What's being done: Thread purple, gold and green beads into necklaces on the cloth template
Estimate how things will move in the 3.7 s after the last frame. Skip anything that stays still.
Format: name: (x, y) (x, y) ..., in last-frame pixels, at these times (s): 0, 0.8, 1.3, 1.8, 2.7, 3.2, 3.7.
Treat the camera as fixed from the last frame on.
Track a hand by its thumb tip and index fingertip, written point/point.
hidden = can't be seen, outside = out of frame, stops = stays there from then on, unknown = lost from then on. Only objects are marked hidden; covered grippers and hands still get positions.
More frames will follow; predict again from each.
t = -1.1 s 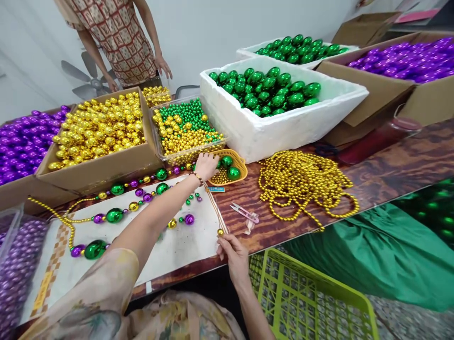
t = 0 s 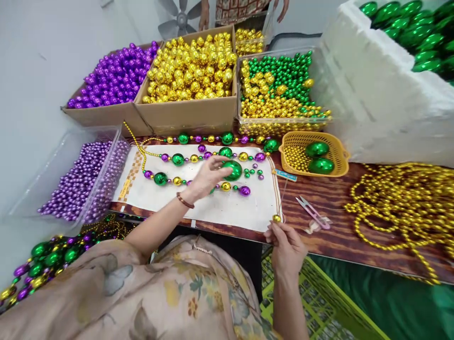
large green bead: (231, 170) (248, 162) (247, 161) (255, 165) (253, 170) (253, 172) (259, 184)
long threaded needle: (282, 200) (257, 207) (256, 205) (257, 202) (254, 195) (253, 196) (253, 199)
small gold bead: (277, 219) (261, 221) (260, 219) (260, 216) (257, 206) (255, 206) (253, 197)
left hand: (232, 168)/(228, 159) (245, 148)/(249, 153) (244, 148)/(244, 153) (254, 157)/(253, 155) (253, 167)/(249, 159) (252, 164)/(250, 159) (259, 175)/(256, 172)
right hand: (272, 223)/(274, 223) (264, 227)/(259, 232) (262, 225)/(258, 230) (262, 220)/(256, 225) (259, 211)/(254, 215) (257, 211)/(252, 216) (253, 204)/(248, 207)

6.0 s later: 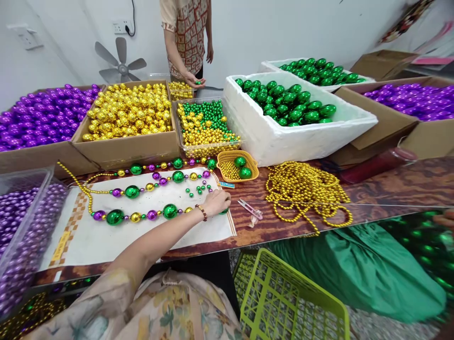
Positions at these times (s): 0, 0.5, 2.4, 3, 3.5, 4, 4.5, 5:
long threaded needle: hidden (338, 201) (246, 206) (248, 202) (249, 203) (252, 206) (244, 204) (223, 203)
left hand: (228, 201)/(229, 204) (222, 192)/(224, 194) unknown

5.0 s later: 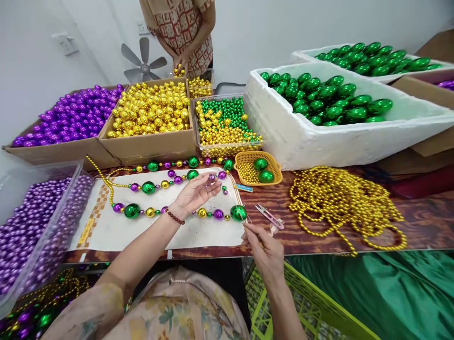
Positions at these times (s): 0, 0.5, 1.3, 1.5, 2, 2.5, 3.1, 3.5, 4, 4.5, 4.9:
long threaded needle: (240, 208) (234, 210) (266, 192) (282, 172) (263, 140) (243, 183) (238, 182) (231, 180) (227, 176) (229, 172) (225, 175)
small light purple bead: (212, 177) (219, 182) (269, 207) (282, 185) (261, 168) (247, 193) (243, 192) (235, 191) (233, 190) (233, 185) (229, 187)
medium gold bead: hidden hidden hidden hidden hidden hidden (219, 130) (215, 148) (215, 151) (226, 152) (221, 154)
left hand: (210, 176)/(213, 174) (218, 179)/(220, 176) (242, 202)/(245, 199) (241, 222)/(249, 205) (239, 218)/(238, 205) (213, 138)/(216, 137) (221, 132)/(222, 128) (212, 144)/(214, 145) (210, 146)/(214, 148) (223, 151)/(225, 149) (222, 152)/(221, 151)
right hand: (247, 230)/(241, 225) (244, 229)/(237, 223) (269, 215)/(267, 217) (279, 198)/(279, 194) (259, 174)/(259, 174) (246, 198)/(245, 199) (242, 197)/(241, 197) (237, 198)/(234, 197) (236, 197)/(232, 197) (235, 192)/(232, 192) (232, 193)/(229, 194)

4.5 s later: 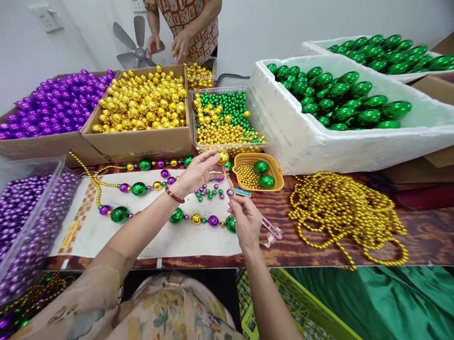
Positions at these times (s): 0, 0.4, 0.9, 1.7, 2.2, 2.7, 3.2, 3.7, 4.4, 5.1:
long threaded needle: (226, 178) (221, 182) (219, 182) (214, 181) (215, 181) (235, 183) (251, 178) (236, 177) (215, 182) (220, 187)
small light purple bead: (230, 193) (225, 196) (224, 196) (220, 194) (218, 195) (234, 188) (248, 194) (239, 196) (227, 203) (221, 192)
medium gold bead: (223, 158) (219, 161) (215, 164) (207, 156) (210, 162) (240, 181) (255, 186) (240, 189) (221, 195) (222, 185)
small light purple bead: hidden hidden hidden hidden hidden hidden hidden hidden (203, 164) (221, 173)
left hand: (221, 156)/(222, 153) (219, 158)/(218, 155) (214, 158)/(212, 157) (205, 149)/(203, 152) (208, 154)/(205, 157) (234, 173)/(236, 169) (218, 187)/(221, 192) (218, 174)/(221, 173) (203, 161)/(207, 160) (222, 163)/(226, 168)
right hand: (232, 201)/(229, 201) (229, 203)/(226, 203) (227, 203)/(223, 203) (222, 201)/(219, 202) (220, 201)/(217, 202) (234, 194)/(233, 194) (248, 200)/(247, 199) (240, 205)/(239, 205) (229, 211)/(228, 211) (220, 197)/(221, 199)

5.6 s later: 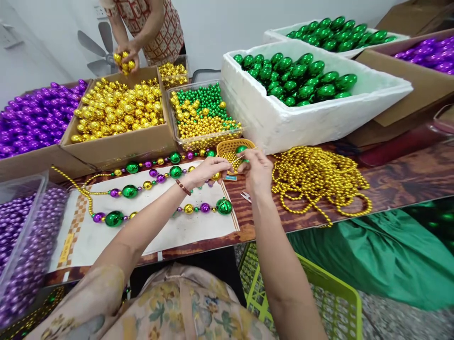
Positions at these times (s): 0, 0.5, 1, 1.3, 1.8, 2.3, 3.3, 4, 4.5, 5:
long threaded needle: (247, 149) (295, 132) outside hidden outside outside (232, 78) (224, 125) (192, 110) (202, 105)
small light purple bead: (208, 183) (212, 188) hidden hidden hidden (229, 200) stops
medium gold bead: (216, 176) (220, 179) (224, 187) (229, 193) (223, 195) stops
unfinished purple, gold and green necklace: (172, 212) (172, 212) (157, 218) (158, 221) (153, 216) stops
left hand: (235, 166)/(231, 173) (239, 171)/(235, 177) (232, 181)/(233, 182) (235, 182)/(231, 183) (216, 188)/(215, 189) (210, 191)/(212, 193) (231, 144)/(233, 150) (202, 192)/(205, 187) (204, 209)/(207, 207) (222, 216)/(217, 200)
right hand: (247, 148)/(245, 154) (271, 147)/(268, 154) (427, 56)/(372, 88) unknown

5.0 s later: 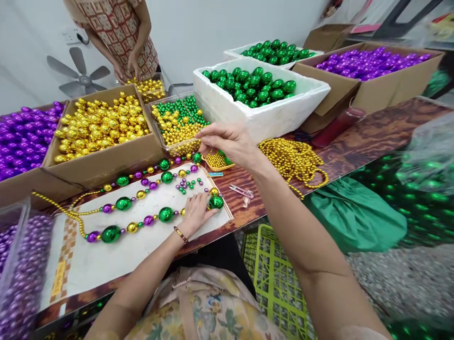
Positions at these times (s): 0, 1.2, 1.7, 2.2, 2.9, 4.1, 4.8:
long threaded needle: (186, 111) (207, 159) (226, 127) (233, 126) (241, 158) (230, 169) (228, 175)
right hand: (198, 136)/(195, 140) (220, 171)/(217, 169) (227, 153)/(224, 152) (229, 155)/(226, 152) (241, 177)/(241, 177) (237, 182)/(238, 183) (232, 192)/(232, 193)

